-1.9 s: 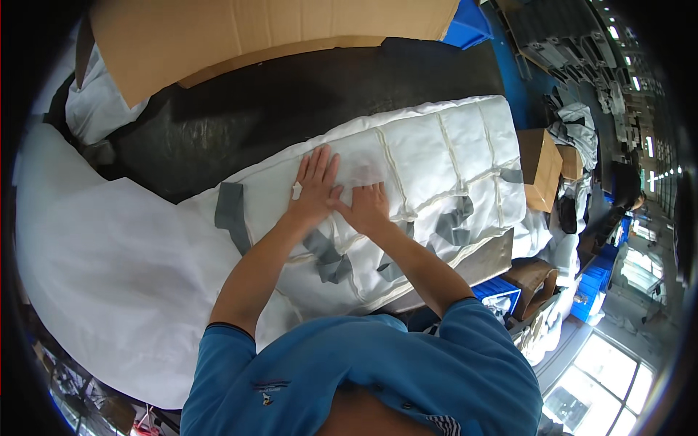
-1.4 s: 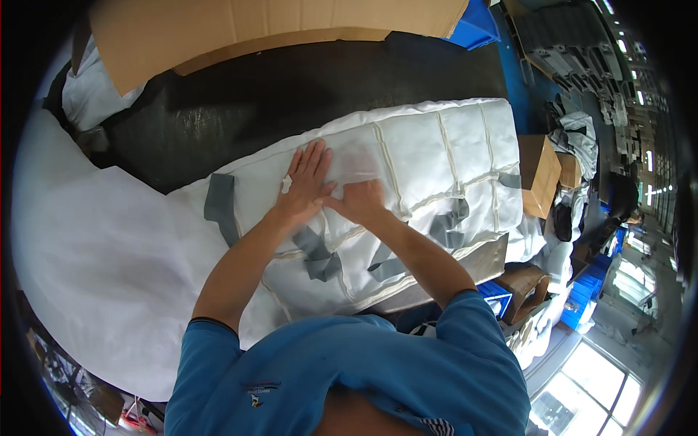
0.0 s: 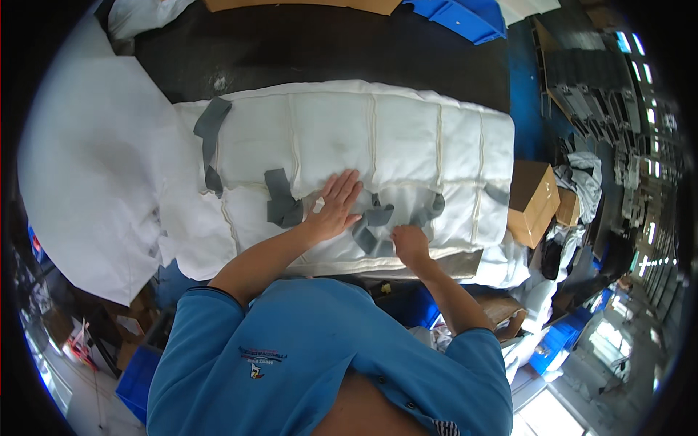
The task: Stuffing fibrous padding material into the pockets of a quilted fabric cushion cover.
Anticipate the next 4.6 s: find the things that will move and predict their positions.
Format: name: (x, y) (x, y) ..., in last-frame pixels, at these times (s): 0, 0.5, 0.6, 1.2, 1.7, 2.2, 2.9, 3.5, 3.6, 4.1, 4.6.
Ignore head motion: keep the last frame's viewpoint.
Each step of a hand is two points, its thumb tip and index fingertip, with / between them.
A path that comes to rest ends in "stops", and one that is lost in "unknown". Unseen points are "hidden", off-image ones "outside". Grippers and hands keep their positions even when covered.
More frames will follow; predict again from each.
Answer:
white quilted cushion cover with grey straps: (344, 185) (347, 206) (346, 202) (356, 208) (355, 210) (354, 208) (353, 209) (350, 209) stops
left hand: (359, 218)/(362, 184) (374, 225)/(368, 197) (383, 223)/(380, 194) (364, 209)/(342, 182) (363, 209)/(340, 180) (363, 212)/(349, 184) (385, 223)/(378, 190) (362, 214)/(347, 185) (358, 216)/(337, 185) (357, 208)/(336, 178) (357, 198)/(334, 167)
right hand: (393, 238)/(398, 237) (343, 183)/(359, 173) (333, 179)/(351, 178) (330, 198)/(360, 181) (335, 201)/(353, 196) (328, 189)/(358, 173) (325, 178)/(342, 178) (329, 166)/(346, 173) (335, 160)/(347, 169) (337, 186)/(344, 152) (335, 194)/(334, 162)

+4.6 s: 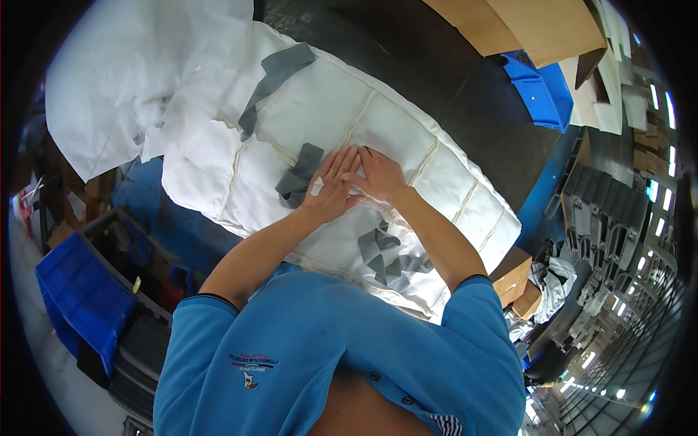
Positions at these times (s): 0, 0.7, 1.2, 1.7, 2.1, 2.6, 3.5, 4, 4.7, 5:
left hand: (361, 195)/(357, 154) (358, 182)/(357, 141) (352, 161)/(358, 125) (359, 165)/(380, 135) (367, 169)/(394, 141) (342, 185)/(375, 165) (368, 180)/(380, 161) (338, 202)/(366, 177) (366, 227)/(383, 201) (361, 217)/(371, 189)
right hand: (344, 180)/(357, 150) (340, 178)/(365, 149) (339, 165)/(370, 152) (337, 163)/(376, 155) (350, 183)/(390, 180) (344, 205)/(384, 201) (351, 201)/(380, 199) (387, 196)/(400, 185) (378, 175)/(381, 170) (357, 190)/(369, 183)

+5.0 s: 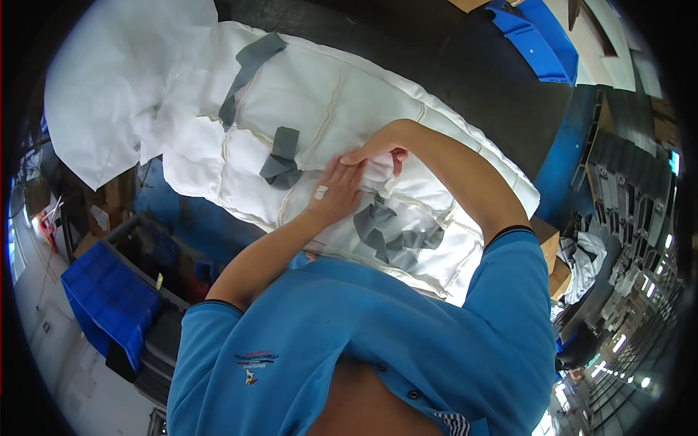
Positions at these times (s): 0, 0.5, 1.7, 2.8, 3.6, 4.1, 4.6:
white quilted cushion cover with grey straps: (344, 177) (344, 178) (345, 152) stops
large white sack of stuffing: (118, 82) (118, 82) (118, 82) (118, 82) (72, 72) (77, 47) (92, 30)
left hand: (360, 194)/(367, 163) (374, 203)/(383, 166) (375, 137)/(379, 102) (345, 157)/(348, 117) (99, 103)/(81, 88) (102, 103)/(83, 104) (124, 94)/(123, 99)
right hand: (349, 164)/(366, 158) (345, 141)/(373, 150) (369, 154)/(386, 127) (422, 152)/(442, 136) (160, 119)/(164, 106) (135, 90)/(138, 68) (129, 91)/(133, 70)

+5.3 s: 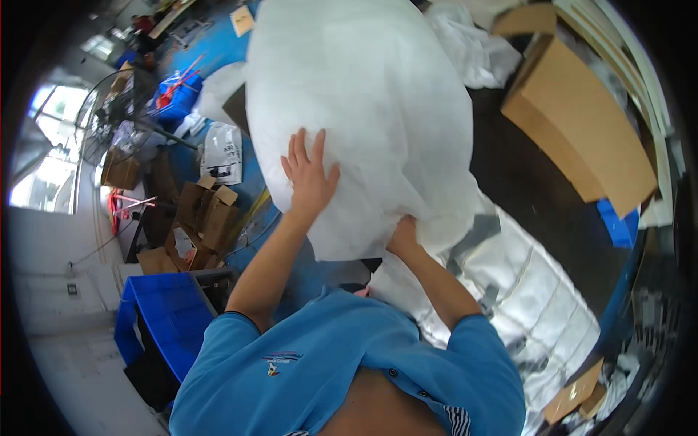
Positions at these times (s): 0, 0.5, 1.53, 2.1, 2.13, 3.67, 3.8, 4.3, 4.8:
white quilted cushion cover with grey straps: (505, 300) (505, 300) (505, 300) (505, 300) (505, 300) (505, 300) (508, 311) (513, 319) (503, 314)
large white sack of stuffing: (358, 120) (363, 117) (357, 145) (361, 142) (359, 142) (338, 122) stops
handful of white fibre padding: hidden hidden hidden (454, 253) (453, 251) (525, 295) (529, 279) (475, 277) (462, 280)
left hand: (337, 168)/(326, 138) (336, 178)/(340, 149) (335, 175)/(336, 145) (397, 230)/(413, 209) (401, 234)/(419, 214) (470, 282)/(486, 271) (466, 250)/(474, 235) (476, 258)/(487, 254) (481, 254)/(492, 251)
right hand: (386, 231)/(388, 213) (358, 201)/(359, 182) (419, 240)/(418, 229) (459, 257)/(462, 245) (459, 256)/(462, 245) (516, 291)/(531, 285) (519, 292)/(533, 288) (477, 294)/(492, 275) (447, 287)/(453, 279)

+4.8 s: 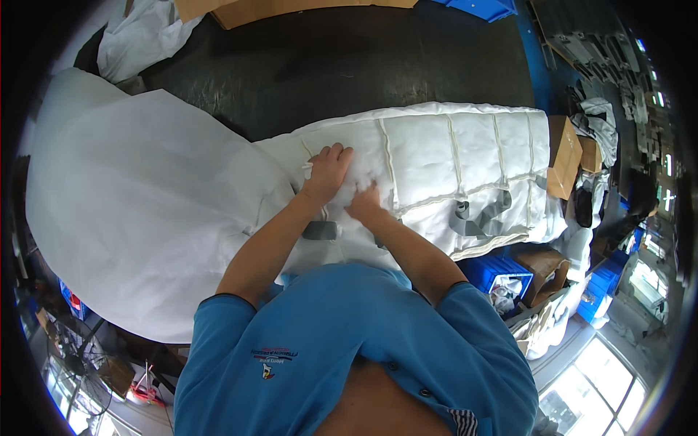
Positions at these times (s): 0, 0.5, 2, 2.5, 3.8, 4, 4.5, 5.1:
white quilted cushion cover with grey straps: (414, 198) (423, 198) (419, 193) (423, 199) (424, 205) (425, 205) (425, 205) (423, 211)
handful of white fibre padding: (356, 187) hidden hidden hidden (354, 164) (363, 170) hidden hidden
left hand: (341, 163)/(347, 152) (346, 168)/(347, 158) (338, 177)/(333, 149) (346, 174)/(334, 149) (353, 189)/(352, 187) (353, 192)/(351, 189) (348, 192)/(349, 189) (370, 231)/(372, 220)
right hand: (347, 208)/(348, 193) (358, 201)/(360, 182) (341, 184)/(345, 175) (365, 209)/(377, 178) (362, 173)/(363, 166) (375, 175)/(366, 167) (376, 173)/(373, 172) (344, 182)/(334, 176)

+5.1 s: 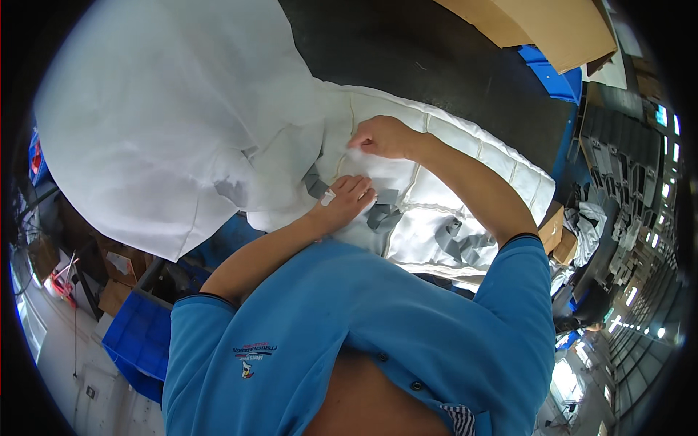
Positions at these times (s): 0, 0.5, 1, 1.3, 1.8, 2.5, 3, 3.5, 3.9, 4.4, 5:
left hand: (361, 201)/(369, 192) (358, 207)/(367, 195) (377, 207)/(391, 187) (380, 209)/(395, 189) (364, 216)/(370, 185) (353, 206)/(341, 172) (352, 204)/(339, 171) (353, 203)/(342, 171) (353, 203)/(342, 171) (359, 216)/(360, 185) (358, 219)/(365, 189)
right hand: (361, 143)/(354, 134) (365, 148)/(389, 150) (342, 153)/(359, 163) (329, 141)/(331, 166) (327, 145)/(329, 162) (343, 177)/(371, 166) (335, 176)/(350, 170) (335, 169)/(350, 168) (330, 165)/(334, 171) (340, 188)/(369, 171) (327, 175)/(341, 180)

